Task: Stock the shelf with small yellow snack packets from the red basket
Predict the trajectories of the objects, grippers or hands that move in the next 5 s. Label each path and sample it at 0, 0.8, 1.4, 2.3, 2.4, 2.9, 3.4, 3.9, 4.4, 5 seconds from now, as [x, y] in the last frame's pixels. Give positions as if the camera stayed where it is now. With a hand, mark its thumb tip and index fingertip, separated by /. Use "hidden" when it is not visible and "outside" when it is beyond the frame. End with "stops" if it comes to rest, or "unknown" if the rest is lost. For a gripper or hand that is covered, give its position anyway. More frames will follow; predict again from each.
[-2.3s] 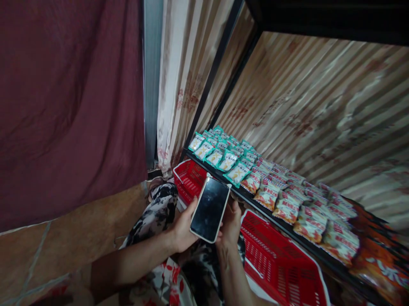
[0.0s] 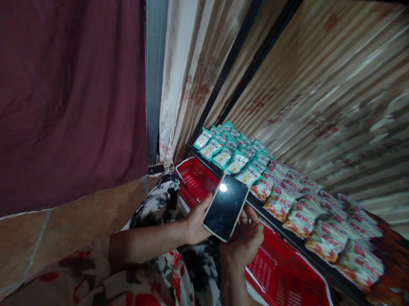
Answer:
smartphone in a light case: [226, 207] [232, 203] [233, 210] [239, 228] [238, 225] [238, 222] [235, 218] [234, 217] [232, 213] [232, 214]
left hand: [209, 194]/[230, 208] [215, 188]/[241, 202] [215, 194]/[243, 211] [220, 207]/[249, 230] [220, 205]/[248, 227] [221, 204]/[248, 223] [221, 201]/[248, 223] [222, 201]/[247, 221] [221, 199]/[243, 216] [222, 199]/[245, 216]
right hand: [259, 222]/[248, 209] [254, 225]/[249, 208] [252, 231]/[248, 215] [259, 255]/[255, 236] [259, 252]/[255, 234] [253, 245]/[253, 230] [265, 250]/[250, 228] [263, 247]/[250, 227] [263, 244]/[248, 223] [266, 250]/[251, 227]

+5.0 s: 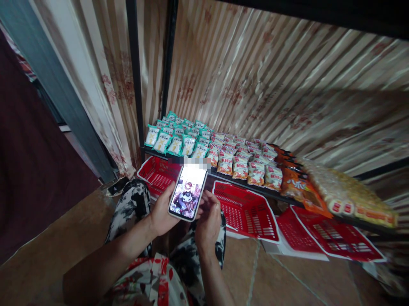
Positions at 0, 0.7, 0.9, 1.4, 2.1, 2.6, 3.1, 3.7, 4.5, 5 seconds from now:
right hand: [216, 204]/[206, 193] [227, 208]/[217, 193] [228, 208]/[218, 193] [228, 214]/[211, 195] [212, 215]/[192, 196] [201, 217]/[182, 201] [204, 206]/[187, 192] [235, 196]/[246, 171] [235, 205]/[241, 178] [231, 208]/[231, 180]

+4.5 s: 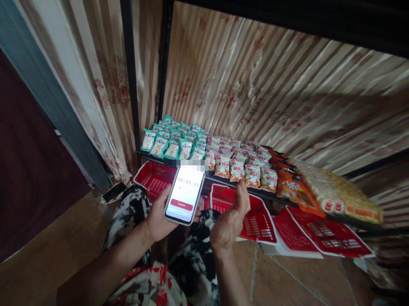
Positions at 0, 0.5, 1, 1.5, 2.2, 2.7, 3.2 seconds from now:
smartphone in a light case: [185, 195] [186, 192] [187, 195] [196, 204] [203, 193] [199, 188] [198, 186]
left hand: [172, 185]/[194, 189] [173, 183]/[194, 187] [173, 187]/[195, 189] [182, 195]/[204, 196] [191, 184]/[211, 185] [187, 180]/[208, 182] [185, 178]/[206, 181]
right hand: [236, 214]/[241, 186] [233, 217]/[231, 187] [233, 221]/[227, 191] [241, 245]/[224, 211] [230, 234]/[211, 208] [232, 216]/[222, 193] [230, 212]/[216, 192]

